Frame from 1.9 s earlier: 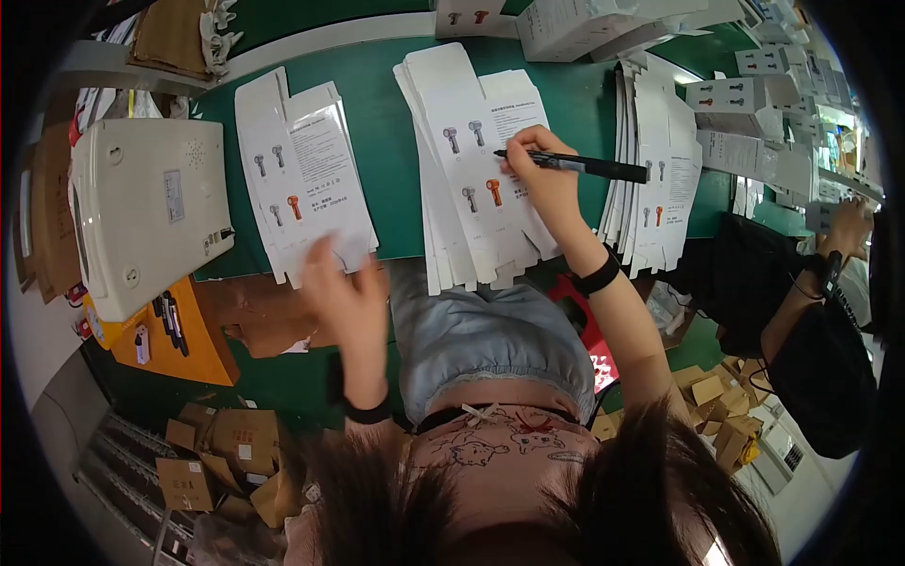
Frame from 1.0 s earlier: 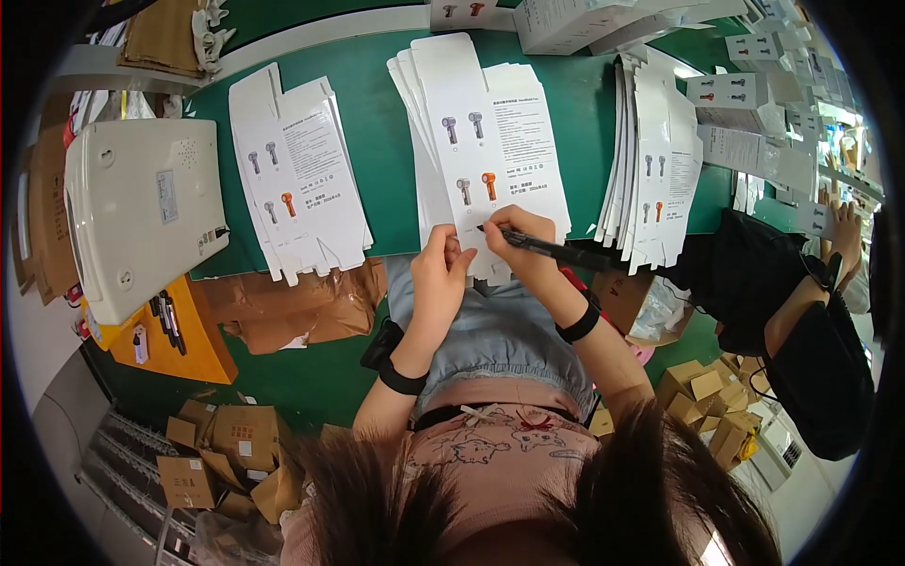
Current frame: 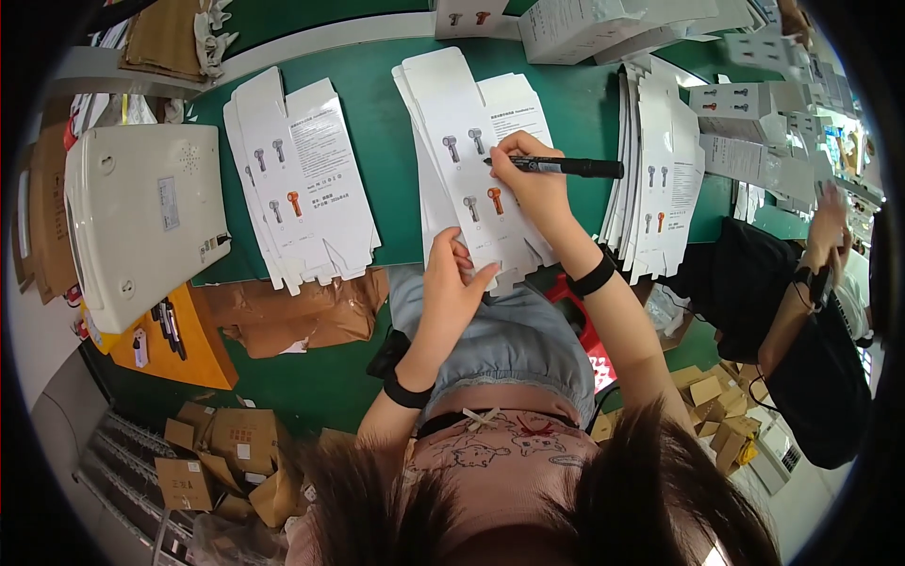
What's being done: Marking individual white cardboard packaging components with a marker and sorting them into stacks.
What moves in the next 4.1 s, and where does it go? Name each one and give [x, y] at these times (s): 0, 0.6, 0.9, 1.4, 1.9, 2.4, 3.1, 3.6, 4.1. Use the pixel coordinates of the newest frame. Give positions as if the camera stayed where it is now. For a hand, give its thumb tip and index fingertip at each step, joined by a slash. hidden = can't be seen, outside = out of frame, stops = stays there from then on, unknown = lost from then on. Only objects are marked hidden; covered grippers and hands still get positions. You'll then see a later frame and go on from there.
black marker pen: [560, 166] [556, 255] [575, 247] [566, 164] [578, 191] [539, 257] [604, 189] [612, 201] [596, 207]
flat white carton blank: [482, 167] [490, 166] [486, 162] [303, 178] [303, 178] [303, 178] [303, 178] hidden hidden
flat white carton blank: hidden hidden hidden [483, 166] [482, 164] [489, 163] [350, 174] [291, 178] [315, 155]
left hand: [490, 264]/[464, 232] [478, 260]/[461, 231] [458, 256]/[443, 231] [370, 254]/[343, 236] [479, 256]/[460, 242] [472, 255]/[460, 244] [317, 268]/[310, 253] [262, 270]/[246, 257] [411, 261]/[413, 219]
right hand: [495, 153]/[498, 157] [497, 237]/[501, 238] [506, 227]/[511, 231] [498, 154]/[507, 156] [508, 172]/[514, 177] [487, 234]/[495, 234] [541, 159]/[540, 168] [555, 169]/[554, 177] [539, 178]/[537, 187]

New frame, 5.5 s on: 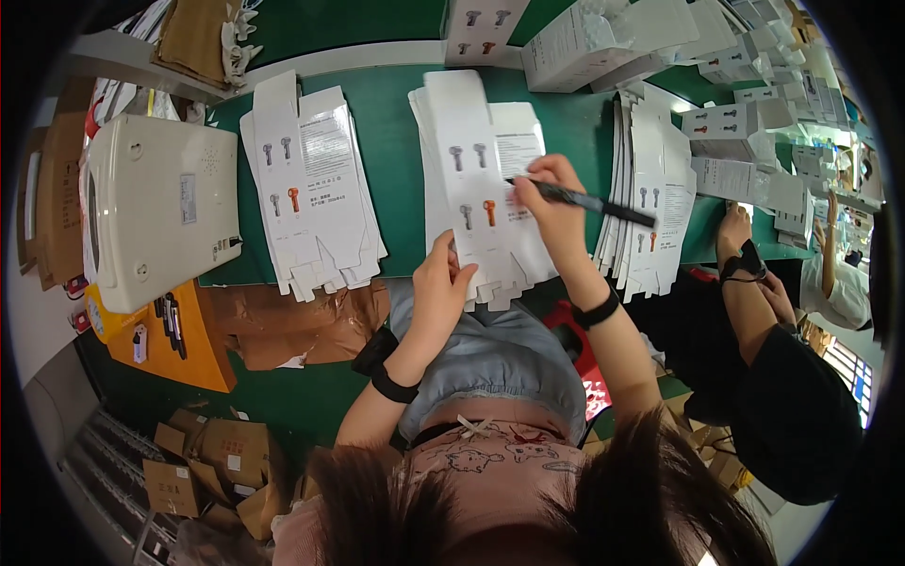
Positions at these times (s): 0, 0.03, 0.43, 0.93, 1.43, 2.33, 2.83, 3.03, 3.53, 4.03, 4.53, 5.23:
black marker pen: [584, 201] [576, 190] [565, 179] [572, 221] [536, 255] [554, 196] [549, 261] [537, 267] [610, 238] [552, 189] [565, 234] [586, 252]
flat white carton blank: [495, 187] [499, 190] [498, 188] [498, 186] [500, 188] [325, 174] [325, 174] [325, 174] [325, 174] hidden hidden hidden
flat white carton blank: hidden hidden hidden hidden hidden [484, 189] [488, 186] [491, 186] [425, 182] [316, 196] stops
flat white carton blank: hidden hidden hidden hidden hidden hidden hidden hidden [521, 187] [521, 187] [486, 187] [466, 182]
left hand: [472, 267]/[455, 235] [476, 271]/[460, 237] [477, 269]/[459, 239] [475, 268]/[456, 238] [476, 266]/[457, 238] [491, 277]/[461, 255] [471, 268]/[453, 254] [469, 267]/[455, 253] [385, 270]/[369, 250] [483, 275]/[456, 252] [476, 274]/[455, 251] [433, 262]/[414, 245]
right hand: [528, 181]/[530, 178] [515, 173]/[518, 174] [503, 172]/[517, 181] [501, 211]/[512, 218] [481, 246]/[495, 249] [498, 182]/[508, 183] [495, 242]/[504, 244] [482, 252]/[492, 250] [563, 204]/[561, 211] [493, 178]/[501, 180] [500, 218]/[508, 220] [525, 228]/[526, 235]

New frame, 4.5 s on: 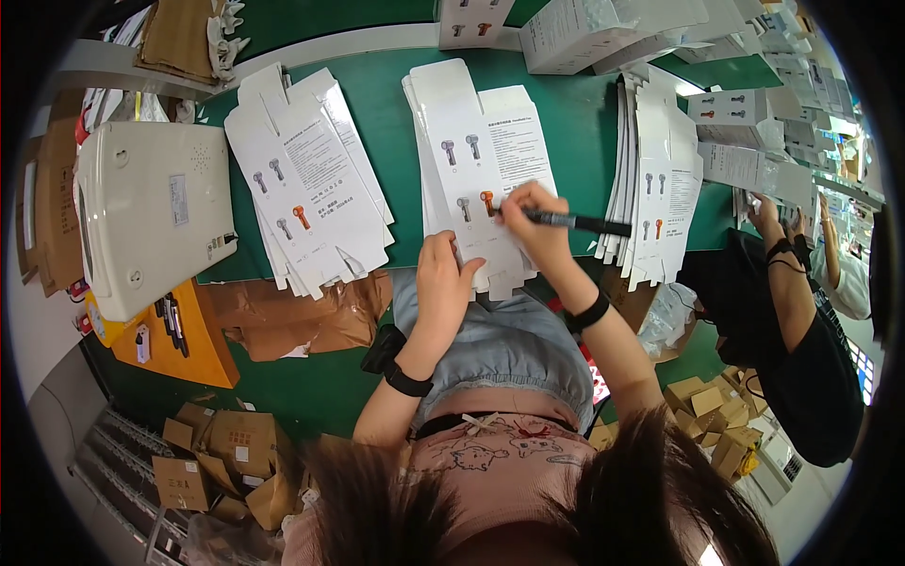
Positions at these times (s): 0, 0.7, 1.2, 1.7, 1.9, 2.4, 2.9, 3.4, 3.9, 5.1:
black marker pen: [567, 221] [589, 240] [551, 173] [561, 198] [549, 244] [559, 238] [565, 176] [550, 177] [531, 249] [536, 167]
flat white carton blank: [484, 173] [463, 168] [306, 180] [306, 180] [306, 180] [306, 180] hidden hidden hidden hidden
flat white carton blank: hidden [538, 164] [538, 164] [481, 174] [485, 173] [487, 167] [297, 174] stops
flat white carton blank: hidden hidden hidden hidden hidden hidden [481, 174] [479, 173] [486, 169] [370, 171]
left hand: [476, 262]/[453, 239] [430, 251]/[410, 235] [453, 260]/[424, 239] [481, 263]/[456, 242] [473, 261]/[449, 240] [465, 258]/[445, 238] [375, 252]/[335, 229] [480, 259]/[454, 233] [466, 253]/[447, 224] [481, 258]/[456, 232]
right hand: [499, 205]/[507, 206] [525, 215]/[526, 223] [493, 163]/[499, 166] [501, 179]/[508, 183] [490, 228]/[498, 230] [491, 232]/[496, 235] [507, 161]/[513, 166] [490, 166]/[496, 169] [477, 234]/[486, 234] [485, 160]/[492, 164]

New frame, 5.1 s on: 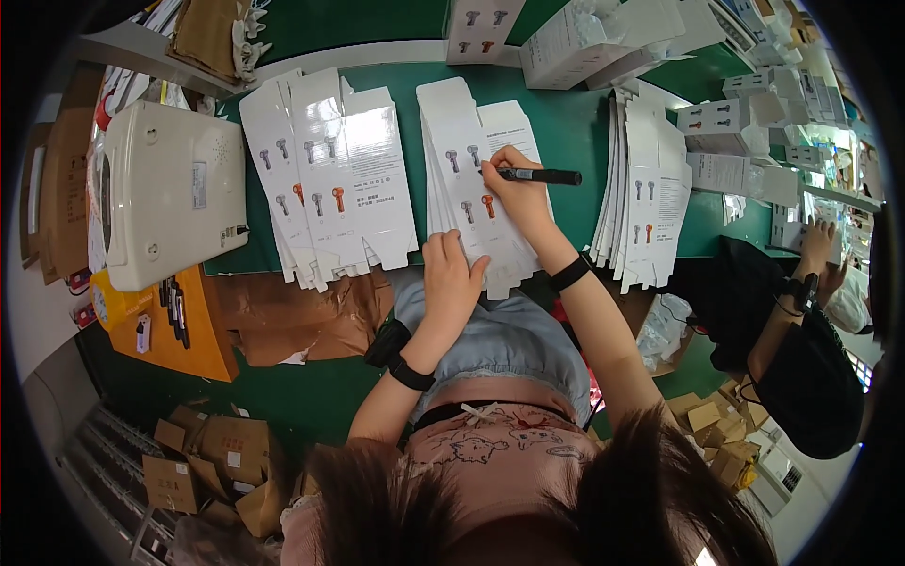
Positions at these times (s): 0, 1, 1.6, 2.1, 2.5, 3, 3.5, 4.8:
black marker pen: [534, 175] [565, 223] [613, 214] [544, 184] [547, 182] [540, 247] [569, 230] [561, 216]
flat white carton blank: [479, 181] [487, 180] [435, 189] [306, 185] stops
flat white carton blank: hidden hidden [481, 182] [481, 182] [481, 182] [487, 183] [487, 181] [321, 173]
left hand: [482, 260]/[460, 234] [480, 255]/[461, 229] [377, 242]/[373, 218] [474, 265]/[460, 235] [473, 259]/[460, 232] [465, 262]/[456, 240] [470, 258]/[456, 232] [461, 266]/[452, 239]
right hand: [488, 168]/[495, 172] [519, 214]/[516, 223] [582, 190]/[576, 199] [491, 170]/[496, 172] [494, 168]/[498, 173] [488, 238]/[493, 240] [526, 212]/[525, 223] [512, 191]/[516, 195]

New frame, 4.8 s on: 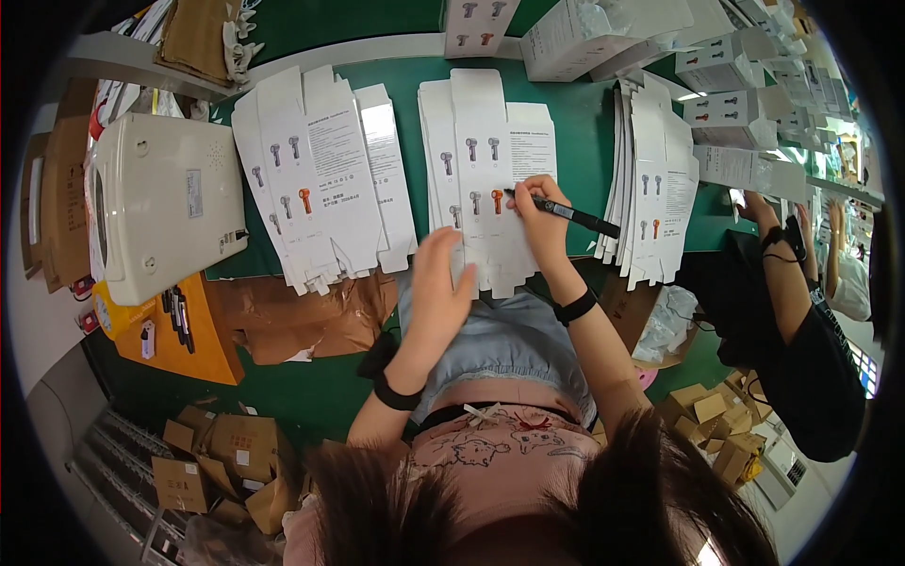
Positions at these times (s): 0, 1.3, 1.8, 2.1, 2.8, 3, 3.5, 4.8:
black marker pen: [566, 212] [535, 250] [611, 226] [594, 195] [526, 183] [541, 226] [543, 240] [519, 183]
flat white carton blank: [502, 175] [502, 175] [493, 167] [332, 173] [332, 173] [332, 173] [332, 173] hidden
flat white carton blank: [440, 170] [440, 170] [440, 170] [440, 170] [475, 187] [474, 186] [478, 186] [326, 181]
left hand: [463, 265]/[453, 238] [478, 266]/[469, 241] [458, 239]/[459, 230] [320, 247]/[295, 226] [478, 275]/[462, 243] [467, 279]/[452, 249] [463, 273]/[444, 243] [459, 278]/[444, 246]
right hand: [515, 187]/[520, 191] [490, 230]/[497, 233] [581, 203]/[574, 213] [546, 171]/[546, 178] [475, 173]/[486, 175] [479, 210]/[489, 212] [487, 233]/[491, 237] [468, 178]/[478, 181]

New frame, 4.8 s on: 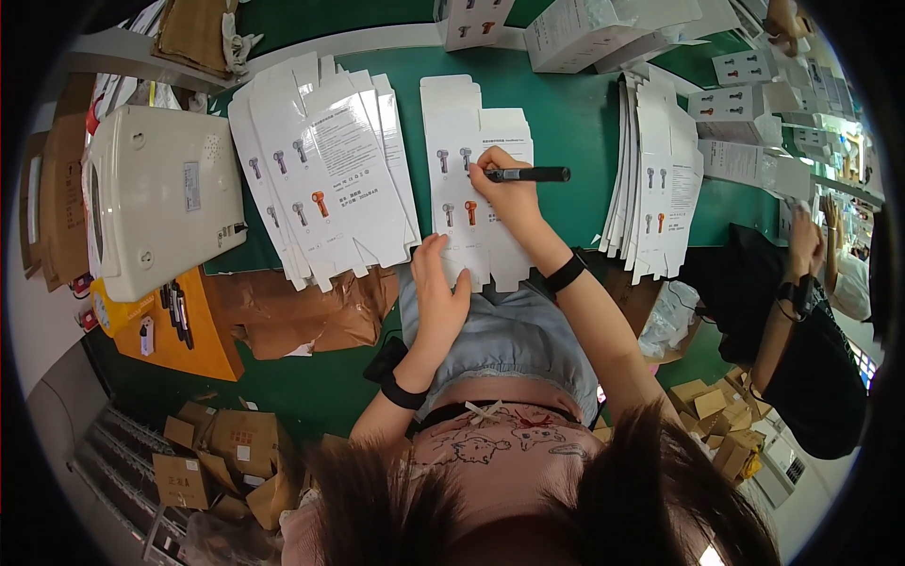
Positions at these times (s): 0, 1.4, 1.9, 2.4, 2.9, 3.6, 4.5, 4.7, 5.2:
black marker pen: [523, 174] [628, 238] [530, 193] [543, 230] [499, 266] [594, 260] [413, 183] [416, 191] [442, 204]
flat white carton blank: [475, 185] [441, 172] [309, 178] [309, 178] [309, 178] [309, 178] hidden hidden hidden
flat white carton blank: hidden [525, 193] [525, 193] [479, 192] [482, 192] [504, 162] [348, 154] [348, 158] [369, 169]
stack of white carton blanks: [322, 174] [322, 174] [322, 174] [322, 174] [322, 174] [322, 174] [322, 169] [322, 170] [346, 181]
left hand: [462, 272]/[446, 238] [402, 241]/[392, 219] [445, 280]/[433, 254] [445, 280]/[436, 270] [446, 276]/[447, 272] [448, 287]/[452, 284] [318, 195]/[276, 192] [317, 193]/[290, 182] [337, 201]/[318, 189]
right hand: [471, 169]/[482, 173] [580, 208]/[574, 217] [477, 181]/[484, 183] [482, 216]/[489, 218] [457, 256]/[465, 254] [554, 193]/[549, 179] [380, 173]/[411, 131] [374, 180]/[411, 142] [403, 192]/[437, 157]

